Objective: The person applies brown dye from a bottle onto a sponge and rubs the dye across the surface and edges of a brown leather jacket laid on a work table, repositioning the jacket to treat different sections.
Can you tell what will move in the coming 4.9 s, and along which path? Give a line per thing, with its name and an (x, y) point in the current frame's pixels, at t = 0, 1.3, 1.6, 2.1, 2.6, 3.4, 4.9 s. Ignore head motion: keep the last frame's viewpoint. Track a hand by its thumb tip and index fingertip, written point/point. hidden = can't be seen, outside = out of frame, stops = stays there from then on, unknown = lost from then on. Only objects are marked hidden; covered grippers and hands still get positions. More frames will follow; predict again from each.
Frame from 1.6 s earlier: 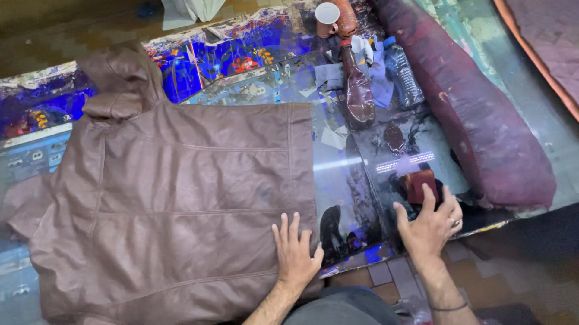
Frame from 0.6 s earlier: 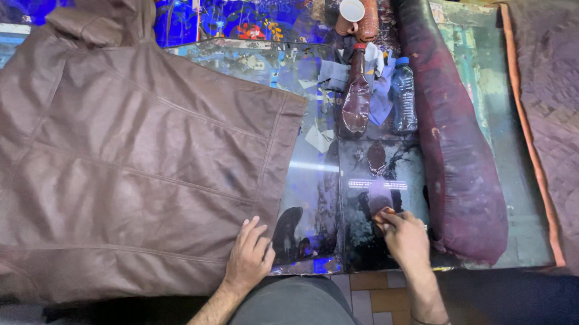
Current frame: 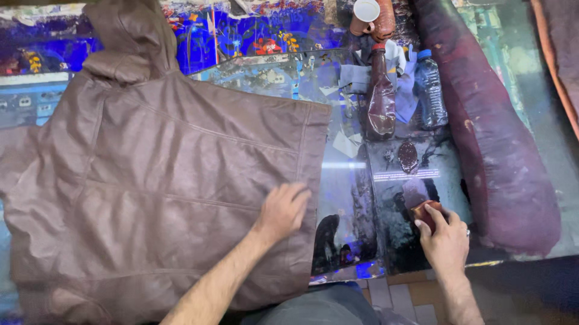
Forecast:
dye-stained sponge: (427, 214) (306, 91) (314, 82) (313, 106) (312, 85) (301, 109) (305, 112)
left hand: (303, 206)/(308, 192) (284, 130)/(283, 116) (284, 132)/(282, 118) (285, 131)/(283, 118) (285, 130)/(283, 115) (280, 141)/(283, 116) (280, 143)/(283, 118)
right hand: (421, 222)/(429, 207) (315, 106)/(302, 96) (316, 104)/(302, 93) (320, 126)/(309, 110) (317, 105)/(304, 93) (310, 125)/(298, 117) (314, 128)/(300, 116)

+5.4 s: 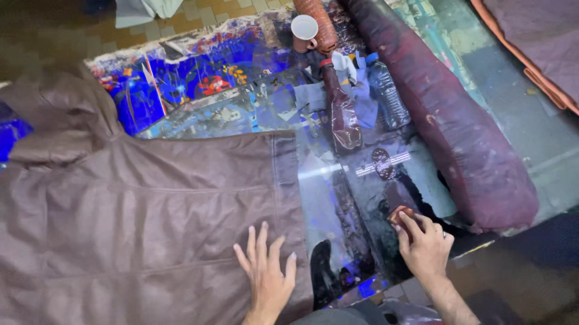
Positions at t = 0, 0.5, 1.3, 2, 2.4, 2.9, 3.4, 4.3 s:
dye-stained sponge: (402, 218) (419, 206) (425, 222) (302, 245) (290, 182) (285, 195) (301, 195) (288, 131)
left hand: (294, 256)/(281, 235) (328, 289)/(307, 264) (329, 300)/(320, 282) (320, 287)/(297, 271) (317, 283)/(294, 269) (316, 283)/(294, 267) (316, 284)/(293, 268) (288, 245)/(282, 235)
right hand: (398, 225)/(402, 211) (415, 213)/(419, 202) (426, 232)/(426, 219) (317, 234)/(297, 237) (301, 207)/(286, 206) (298, 194)/(283, 195) (319, 199)/(302, 197) (297, 146)/(283, 141)

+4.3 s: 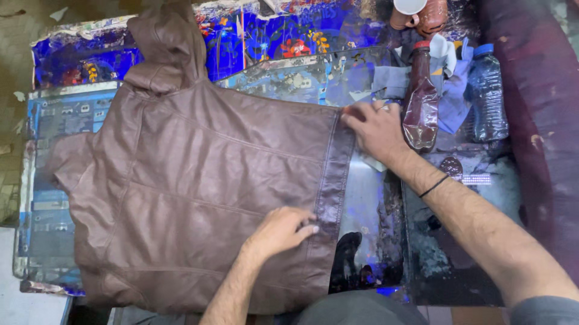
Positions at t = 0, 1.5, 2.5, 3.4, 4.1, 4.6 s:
dye-stained sponge: (350, 115) (469, 232) (431, 266) (481, 264) (341, 258) (338, 178)
left hand: (314, 226)/(312, 216) (357, 279)/(344, 249) (341, 289)/(323, 248) (342, 291)/(320, 263) (351, 281)/(317, 256) (350, 276)/(316, 250)
right hand: (355, 132)/(341, 124) (466, 242)/(477, 229) (439, 281)/(439, 271) (470, 274)/(471, 259) (355, 242)/(334, 236) (350, 210)/(329, 203)

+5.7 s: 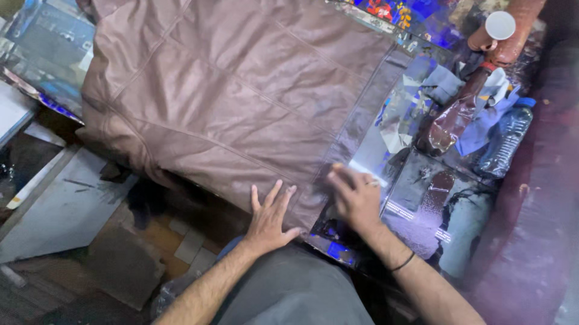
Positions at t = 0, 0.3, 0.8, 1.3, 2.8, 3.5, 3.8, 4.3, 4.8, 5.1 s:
dye-stained sponge: (337, 175) (315, 179) (332, 191) (424, 234) (410, 260) (324, 173) (335, 166) (326, 178) (341, 187) (331, 171)
brown leather jacket: (237, 86) (237, 86) (237, 86) (222, 79) (241, 60) stops
left hand: (299, 233)/(291, 190) (301, 233)/(289, 188) (275, 213)/(286, 192) (278, 123)/(286, 110) (280, 153)/(289, 140) (285, 190)/(303, 156) (287, 192)/(306, 157) (284, 196)/(306, 160) (286, 193)/(303, 161) (285, 188)/(301, 161)
right hand: (333, 201)/(322, 185) (323, 195)/(309, 180) (326, 213)/(313, 195) (413, 228)/(424, 219) (392, 238)/(406, 235) (320, 187)/(308, 171) (325, 189)/(313, 172) (320, 203)/(308, 185) (329, 207)/(320, 192) (320, 193)/(313, 178)

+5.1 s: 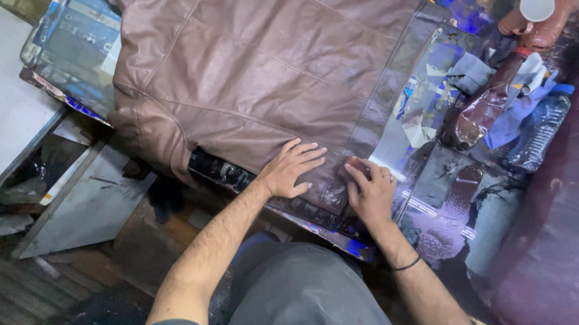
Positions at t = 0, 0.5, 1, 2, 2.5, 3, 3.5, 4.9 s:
dye-stained sponge: (352, 169) (339, 184) (350, 160) (429, 194) (420, 241) stops
brown leather jacket: (262, 56) (262, 56) (262, 56) (262, 56) (262, 56) (242, 67) (238, 93) (204, 105)
left hand: (307, 189)/(323, 161) (307, 190)/(322, 164) (304, 190)/(319, 166) (299, 205)/(311, 177) (236, 177)/(258, 153) (166, 141)/(180, 130) (123, 63)/(110, 38) (188, 35)/(195, 24)
right hand: (344, 193)/(336, 178) (349, 195)/(339, 181) (352, 175)/(346, 159) (418, 190)/(439, 183) (336, 218)/(365, 214) (309, 213)/(312, 211) (313, 229)/(309, 225) (245, 117)/(265, 99)

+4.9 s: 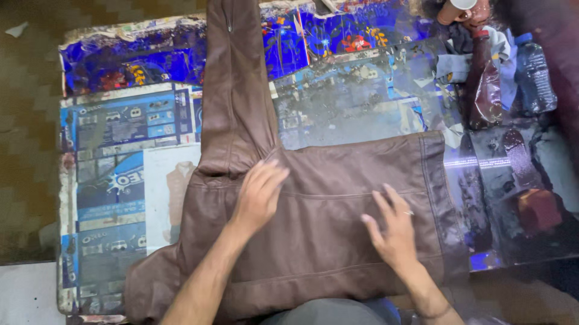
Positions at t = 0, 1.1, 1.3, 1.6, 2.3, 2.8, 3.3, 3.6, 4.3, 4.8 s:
dye-stained sponge: (538, 209) (538, 209) (536, 208) (539, 202) (533, 182) (448, 159) (424, 171) (420, 140) (431, 184) (421, 141)
left hand: (276, 189)/(281, 177) (346, 168)/(350, 153) (424, 178)/(427, 151) (442, 180)/(438, 147) (438, 181)/(436, 147) (405, 193)/(406, 158) (398, 190)/(399, 154) (397, 190)/(397, 154) (393, 187)/(394, 152) (390, 187)/(390, 155)
right hand: (368, 221)/(379, 196) (426, 201)/(439, 178) (532, 209)/(562, 192) (559, 203)/(577, 190) (559, 185)/(568, 172) (463, 177)/(464, 160) (436, 171)/(418, 165) (433, 149)/(415, 142) (440, 181)/(421, 178) (421, 146)/(408, 135)

